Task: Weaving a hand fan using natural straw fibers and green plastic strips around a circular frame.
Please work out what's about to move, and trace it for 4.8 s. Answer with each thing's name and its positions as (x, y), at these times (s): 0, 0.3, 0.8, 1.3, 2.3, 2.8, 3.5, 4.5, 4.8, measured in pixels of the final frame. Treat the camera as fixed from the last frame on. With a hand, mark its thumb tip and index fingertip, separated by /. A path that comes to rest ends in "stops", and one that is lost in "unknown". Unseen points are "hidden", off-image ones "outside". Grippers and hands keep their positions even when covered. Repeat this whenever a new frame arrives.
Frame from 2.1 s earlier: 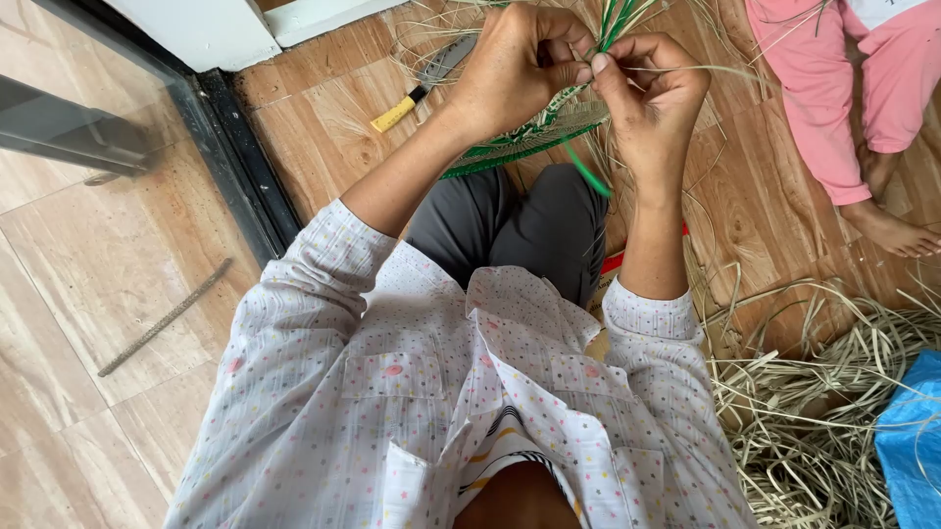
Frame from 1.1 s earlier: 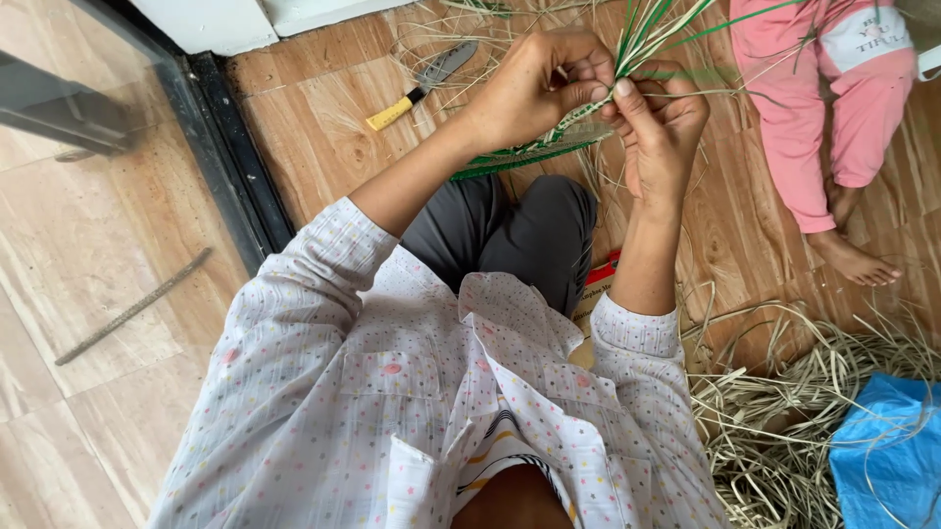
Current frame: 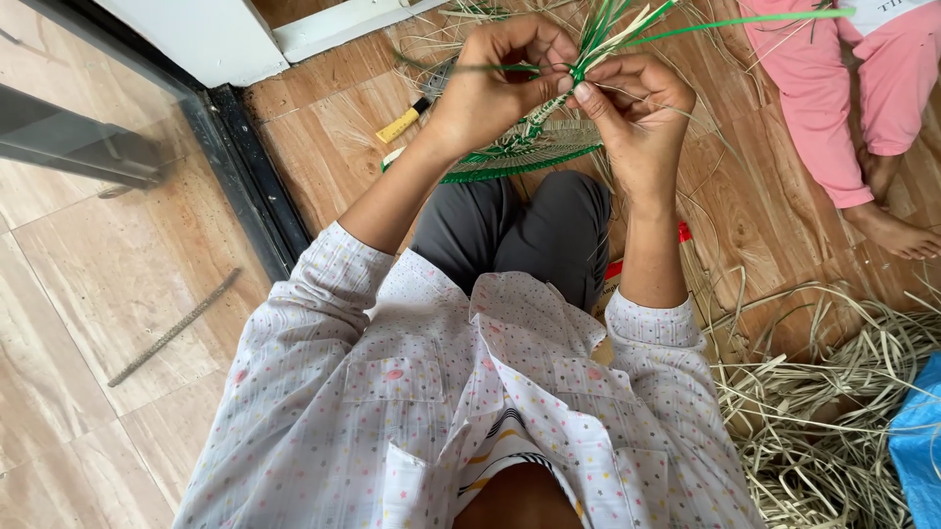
green and straw woven hand fan: (522, 140) (525, 139) (536, 136) (551, 138) (478, 150) (473, 148) (474, 149) (479, 148) (534, 144)
left hand: (571, 84)/(574, 62) (577, 85)/(580, 73) (577, 90)/(577, 83) (581, 101)/(577, 97) (584, 116)/(589, 109) (582, 117)/(582, 112) (584, 109)/(582, 101) (590, 123)/(582, 120) (576, 129)/(573, 123)
right hand: (577, 92)/(594, 78) (581, 92)/(592, 74) (584, 99)/(596, 85) (596, 100)/(599, 86) (622, 108)/(613, 110) (615, 99)/(613, 106) (606, 118)/(608, 106) stops

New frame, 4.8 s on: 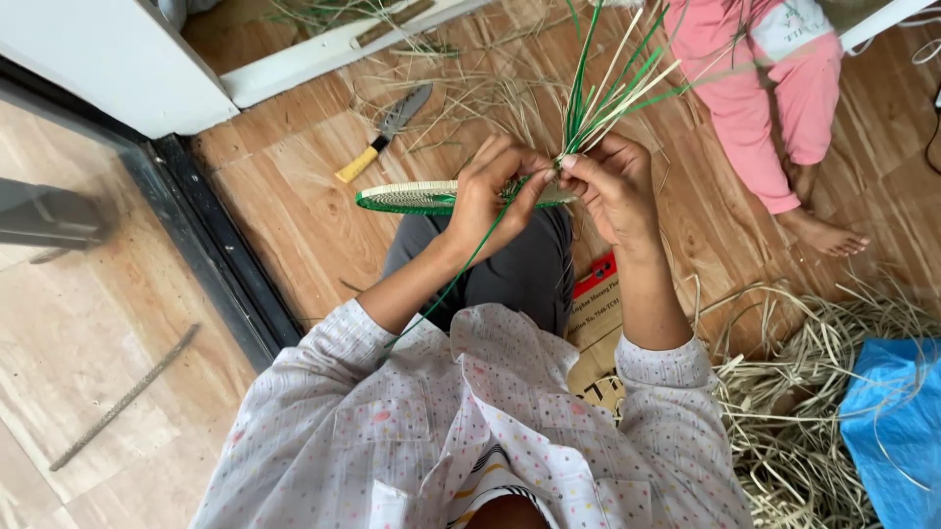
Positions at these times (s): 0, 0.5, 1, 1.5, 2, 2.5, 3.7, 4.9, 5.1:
green and straw woven hand fan: (507, 191) (488, 188) (506, 197) (501, 190) (503, 191) (515, 191) (508, 193) (477, 189) (482, 192)
left hand: (546, 177)/(543, 173) (464, 179)/(470, 167) (529, 159)/(528, 146) (513, 152)/(509, 148) (517, 155)/(511, 156) (533, 159)/(535, 156) (523, 159)/(522, 146) (506, 132)/(497, 109) (505, 133)/(483, 123)
right hand: (573, 163)/(572, 151) (547, 164)/(551, 154) (532, 172)/(531, 155) (524, 166)/(527, 151) (540, 155)/(542, 151) (547, 159)/(549, 156) (532, 157)/(536, 139) (526, 153)/(518, 146) (519, 160)/(512, 150)

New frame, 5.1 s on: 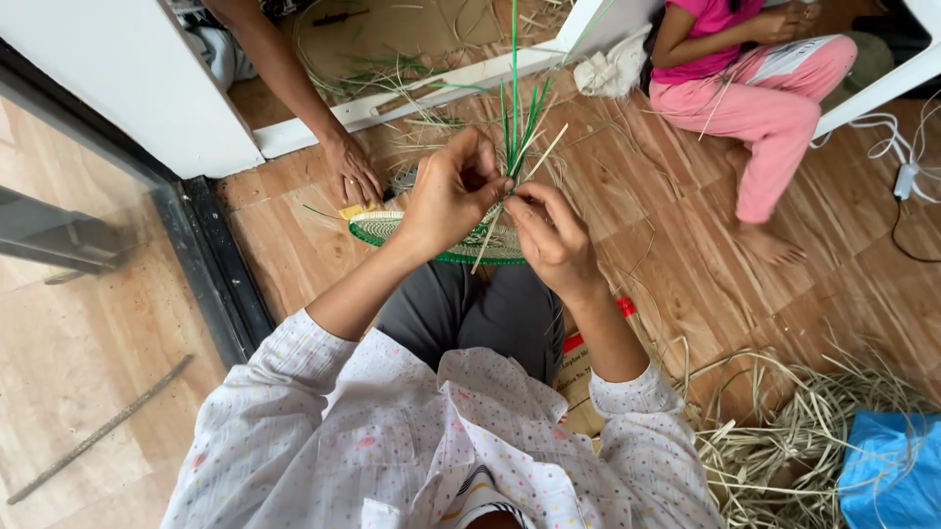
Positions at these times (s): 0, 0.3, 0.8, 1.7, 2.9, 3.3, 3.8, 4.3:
green and straw woven hand fan: (482, 235) (475, 234) (461, 238) (467, 234) (475, 233) stops
left hand: (504, 185)/(485, 175) (501, 186)/(502, 180) (492, 190)/(487, 175) (492, 204)/(497, 194) (501, 203)/(509, 187) stops
right hand: (516, 208)/(509, 199) (502, 207)/(505, 197) (509, 204)/(502, 199) (508, 197)/(511, 185) (518, 169)/(530, 156) (518, 176)/(523, 171) (518, 181)/(526, 177) (519, 180)/(516, 180)

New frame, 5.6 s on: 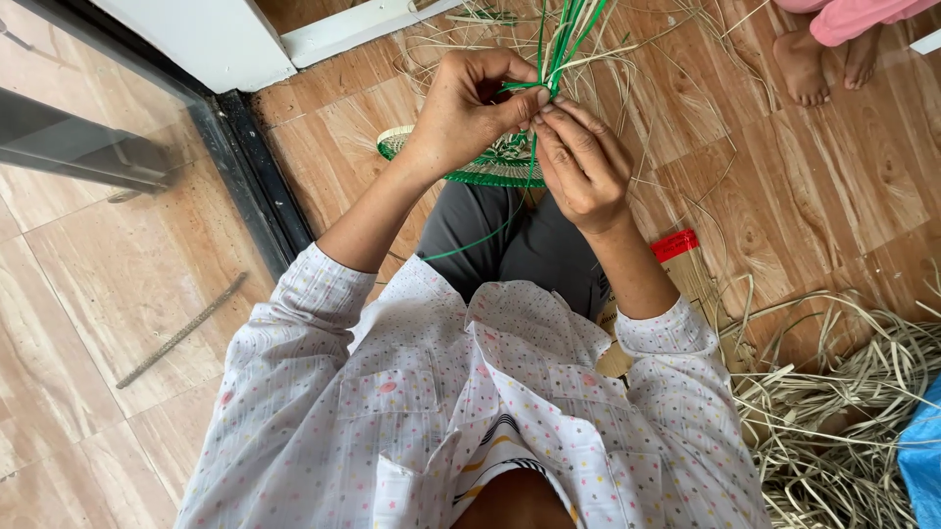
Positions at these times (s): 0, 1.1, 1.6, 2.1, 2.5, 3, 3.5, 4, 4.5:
green and straw woven hand fan: (503, 151) (508, 150) (518, 154) (528, 157) (528, 159) (529, 160) (537, 159) (526, 156) (523, 158)
left hand: (547, 98)/(542, 99) (542, 100)/(537, 88) (553, 105)/(554, 49) (556, 111)/(540, 68) (561, 112)/(560, 40) (553, 116)/(566, 96) (566, 113)/(567, 98) (556, 105)/(558, 78) (548, 104)/(561, 78)
right hand: (539, 123)/(537, 118) (564, 90)/(574, 75) (582, 80)/(590, 70) (566, 73)/(610, 55) (565, 98)/(573, 79) (592, 63)/(645, 63) (579, 34)/(589, 27) (548, 146)/(550, 131) (547, 168)/(550, 128)

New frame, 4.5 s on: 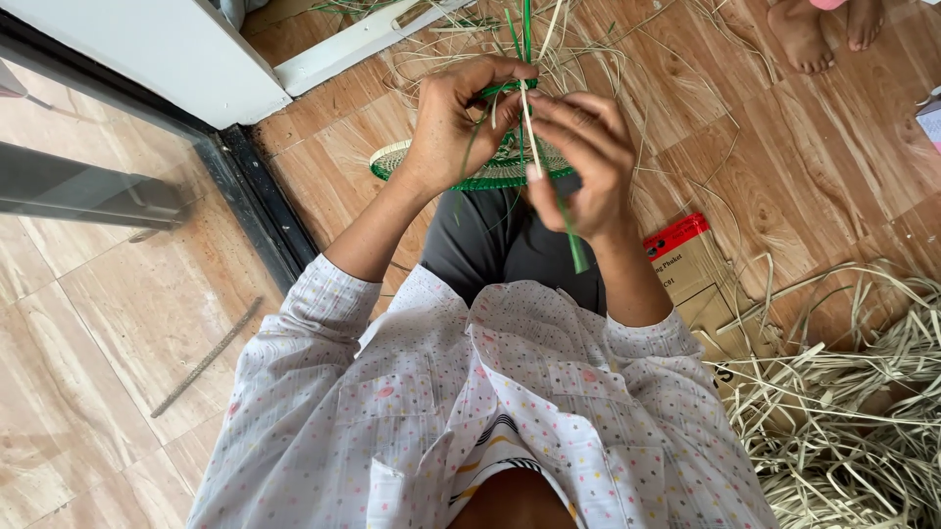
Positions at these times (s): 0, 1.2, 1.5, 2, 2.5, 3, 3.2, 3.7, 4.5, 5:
green and straw woven hand fan: (504, 157) (508, 158) (512, 155) (509, 149) (502, 150) (501, 150) (498, 152) (505, 158) (501, 155) (480, 151)
left hand: (522, 102)/(531, 75) (528, 103)/(523, 87) (535, 100)/(526, 87) (525, 94)/(518, 85) (520, 95)/(519, 89) (524, 82)/(526, 82) (522, 84)/(528, 88) (512, 92)/(512, 86) (533, 89)/(529, 91) (524, 83)/(516, 106)
right hand: (529, 165)/(528, 125) (539, 107)/(533, 88) (535, 100)/(541, 91) (538, 92)/(552, 83) (530, 100)/(547, 88) (527, 107)/(546, 88) (524, 110)/(543, 93) (521, 121)/(540, 102) (534, 116)/(538, 101) (520, 117)/(518, 106)

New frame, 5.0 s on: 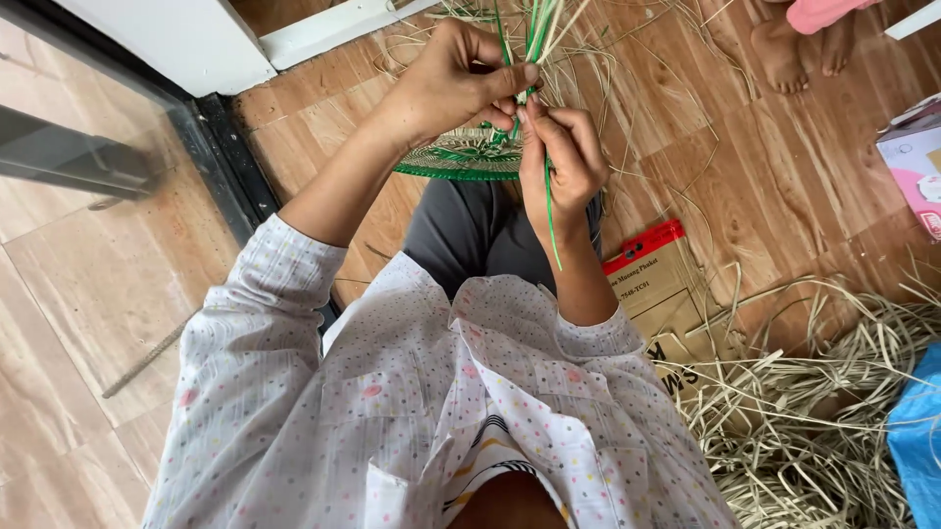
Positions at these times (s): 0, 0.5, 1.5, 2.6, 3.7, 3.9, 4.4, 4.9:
green and straw woven hand fan: (482, 144) (487, 144) (487, 148) (520, 154) (519, 141) (526, 146) (514, 141) (517, 142)
left hand: (533, 78)/(523, 100) (540, 93)/(512, 110) (552, 76)/(506, 98) (529, 119)/(548, 91) (543, 101)/(542, 105) (532, 123)/(538, 114) (521, 109)/(532, 95) (535, 97)/(531, 86)
right hand: (525, 112)/(527, 101) (591, 218)/(575, 165) (531, 118)/(534, 110) (561, 108)/(557, 95) (559, 115)/(555, 96) (558, 116)/(554, 101) (555, 115)/(551, 102) (546, 113)/(542, 103)

